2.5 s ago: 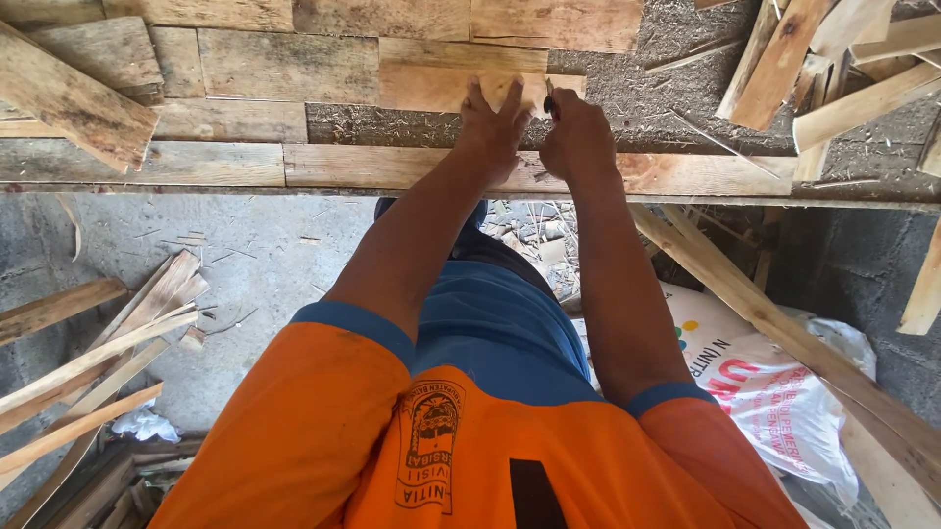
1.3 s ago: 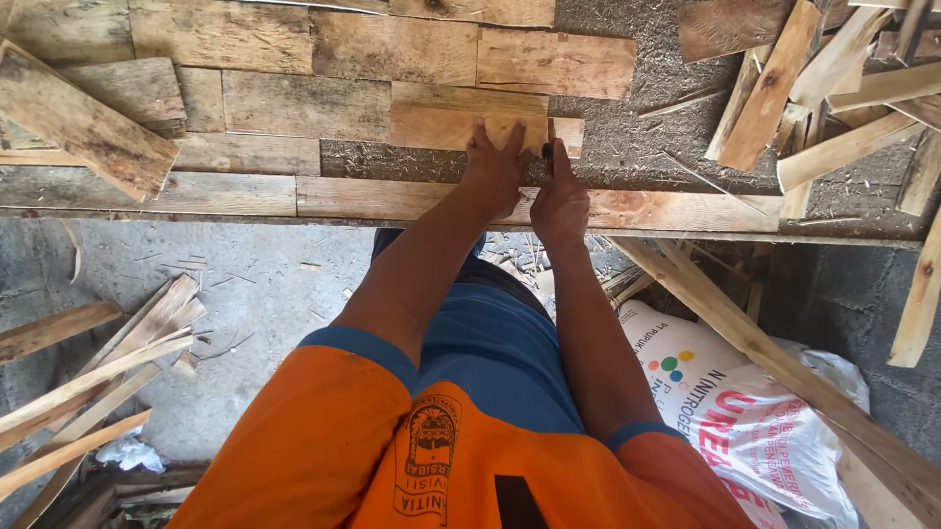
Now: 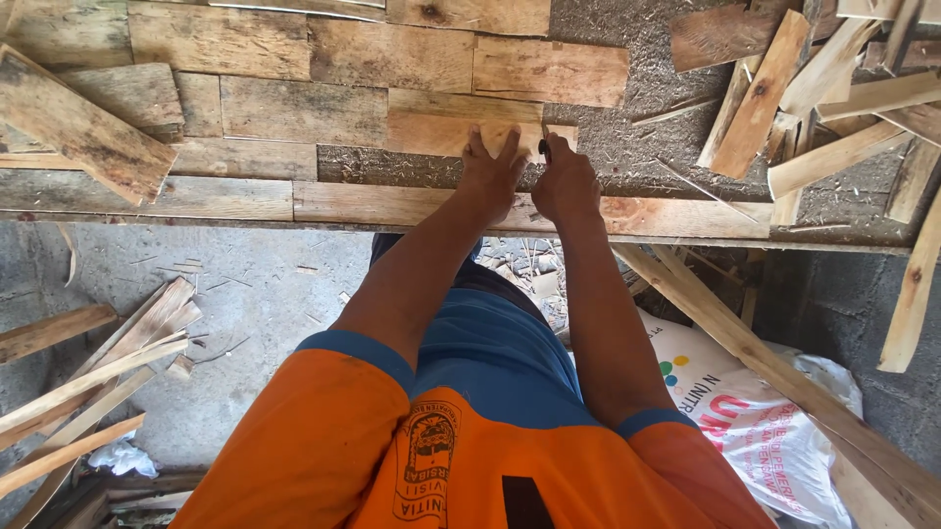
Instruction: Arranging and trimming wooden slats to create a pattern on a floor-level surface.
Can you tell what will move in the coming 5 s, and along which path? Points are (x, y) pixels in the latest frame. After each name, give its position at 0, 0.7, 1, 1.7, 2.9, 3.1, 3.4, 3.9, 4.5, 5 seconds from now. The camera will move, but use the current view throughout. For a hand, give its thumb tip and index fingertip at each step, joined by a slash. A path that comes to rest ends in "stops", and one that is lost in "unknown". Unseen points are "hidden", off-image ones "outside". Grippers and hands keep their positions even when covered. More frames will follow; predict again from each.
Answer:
red utility knife: (545, 150) (538, 171) (534, 180) (658, 123) (649, 145) (649, 145) (653, 133) (567, 147) (534, 143) (534, 183)
small wooden offcut: (563, 137) (563, 137) (563, 137) (563, 137) (596, 262) hidden hidden hidden hidden hidden
right hand: (548, 170)/(551, 137) (542, 198)/(540, 162) (546, 210)/(541, 183) (608, 144)/(630, 136) (593, 259)/(601, 249) (626, 194)/(637, 196) (634, 145)/(667, 138) (574, 157)/(580, 133) (538, 166)/(542, 136) (544, 203)/(541, 178)

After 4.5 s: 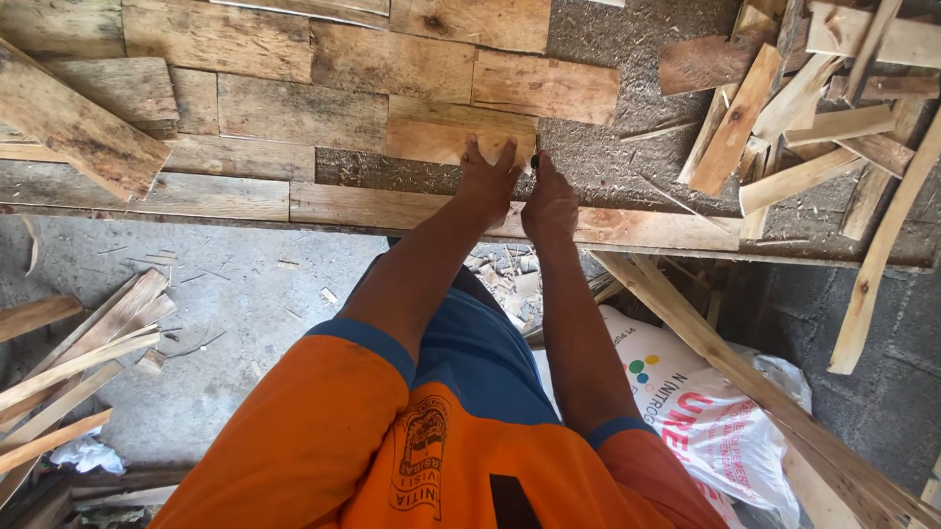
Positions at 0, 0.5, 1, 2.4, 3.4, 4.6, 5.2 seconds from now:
red utility knife: (537, 162) (535, 201) (598, 149) (563, 194) (591, 163) (621, 119) (619, 119)
light tan wooden slat: (459, 144) (462, 141) (471, 144) (412, 215) (346, 170) (337, 170) (337, 170)
left hand: (489, 214)/(520, 161) (494, 206)/(521, 161) (511, 212)/(511, 154) (390, 233)/(387, 210) (454, 169)/(443, 177) (479, 144)/(475, 101) (481, 144)/(472, 101)
right hand: (539, 183)/(544, 153) (543, 220)/(541, 195) (601, 163)/(608, 163) (438, 217)/(413, 193) (587, 181)/(603, 157) (617, 122)/(620, 100) (614, 124)/(616, 100)

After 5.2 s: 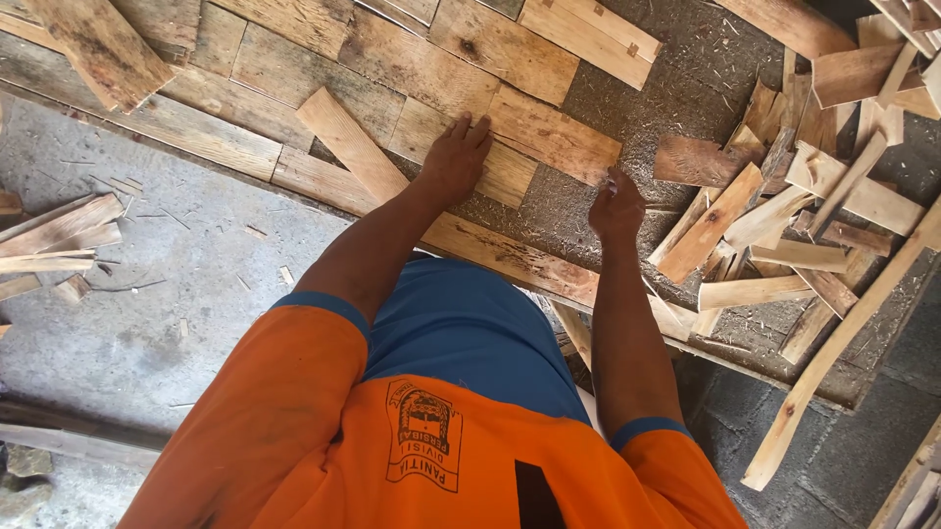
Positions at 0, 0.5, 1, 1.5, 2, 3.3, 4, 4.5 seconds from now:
left hand: (485, 170)/(489, 130) (486, 166)/(489, 131) (475, 123)/(464, 66) (472, 122)/(463, 66) (467, 121)/(456, 64) (364, 206)/(347, 179) (357, 198)/(343, 171) (353, 199)/(341, 165)
right hand: (605, 188)/(612, 169) (604, 185)/(614, 168) (571, 146)/(569, 114) (564, 138)/(558, 106) (565, 140)/(569, 105) (398, 214)/(405, 166) (442, 193)/(435, 152) (434, 198)/(429, 157)

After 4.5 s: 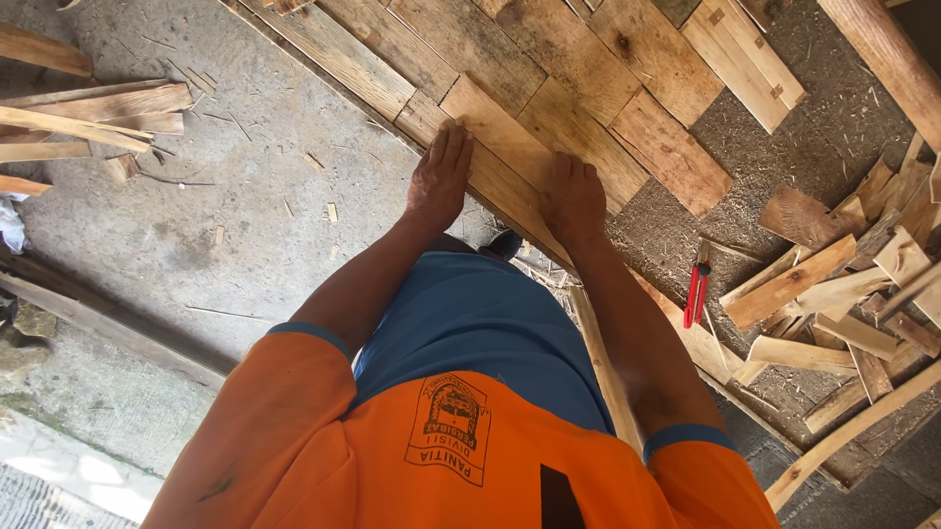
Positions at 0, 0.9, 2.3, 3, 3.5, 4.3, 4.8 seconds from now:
red utility knife: hidden hidden (691, 274) (593, 180) (475, 106) (470, 104) (470, 98)
light tan wooden slat: (501, 132) (502, 133) (504, 136) (496, 141) (463, 115) stops
right hand: (544, 196)/(559, 155) (545, 191)/(560, 150) (675, 276)/(706, 269) (588, 195)/(596, 177) (486, 122)/(485, 102) (486, 125)/(483, 97) (486, 110)/(485, 95)

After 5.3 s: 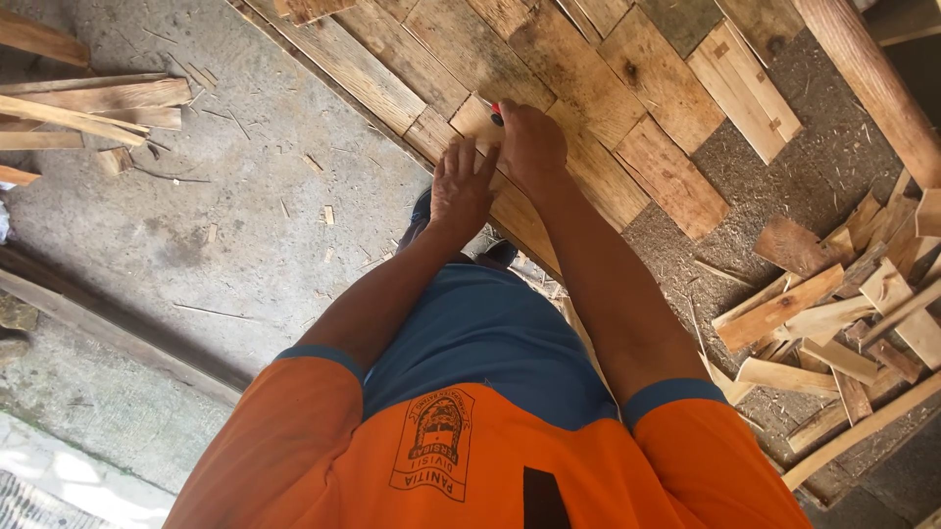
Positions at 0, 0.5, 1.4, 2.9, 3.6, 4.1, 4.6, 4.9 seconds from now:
red utility knife: (496, 113) (538, 117) (714, 241) (691, 229) (684, 234) (678, 242) (671, 252) (666, 255)
light tan wooden slat: (487, 129) (518, 136) (665, 245) (655, 235) (665, 232) stops
left hand: (497, 193)/(492, 142) (518, 178)/(514, 157) (641, 254)/(658, 227) (599, 277)/(649, 241) stops
right hand: (509, 129)/(510, 114) (548, 133)/(548, 113) (701, 250)/(731, 236) (681, 247)/(702, 227) (673, 248)/(694, 232) (664, 259)/(687, 240) (659, 267)/(679, 248) (655, 268)/(670, 253)

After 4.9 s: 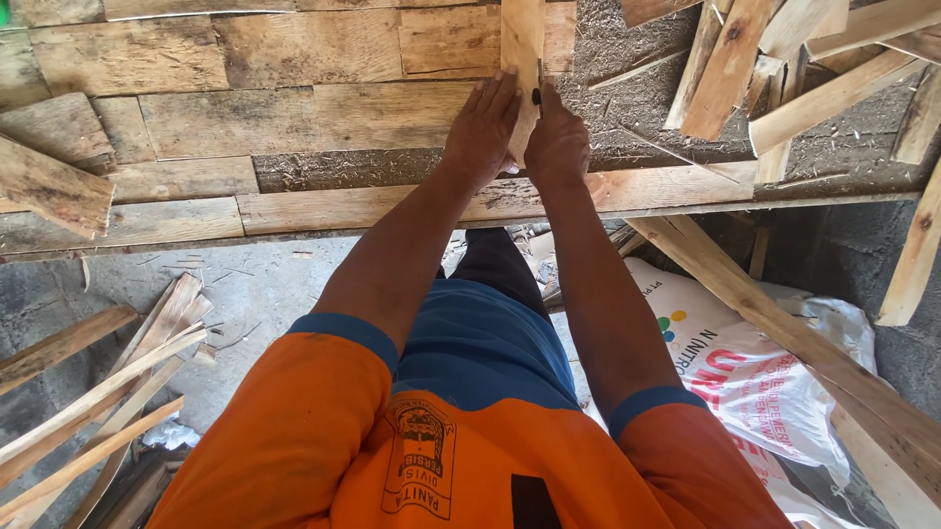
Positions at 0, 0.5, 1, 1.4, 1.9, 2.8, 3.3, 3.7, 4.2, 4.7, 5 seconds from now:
red utility knife: (538, 94) (537, 107) (537, 119) (536, 126) (537, 138) (537, 165) (536, 179) (537, 180) (532, 182) (543, 165) (544, 41)
left hand: (514, 166)/(518, 87) (514, 166)/(518, 86) (513, 161)/(518, 85) (513, 163)/(519, 85) (513, 160)/(518, 85) (512, 152)/(517, 78) (508, 145)/(516, 74) (509, 138)/(516, 72) (514, 175)/(510, 75) (503, 168)/(508, 78) (504, 165)/(509, 80)
right hand: (540, 117)/(542, 86) (540, 132)/(543, 96) (540, 145)/(543, 108) (539, 151)/(544, 113) (541, 163)/(545, 124) (542, 189)/(546, 155) (542, 203)/(547, 168) (544, 209)/(545, 172) (541, 199)/(541, 171) (551, 179)/(545, 147) (539, 69)/(551, 20)

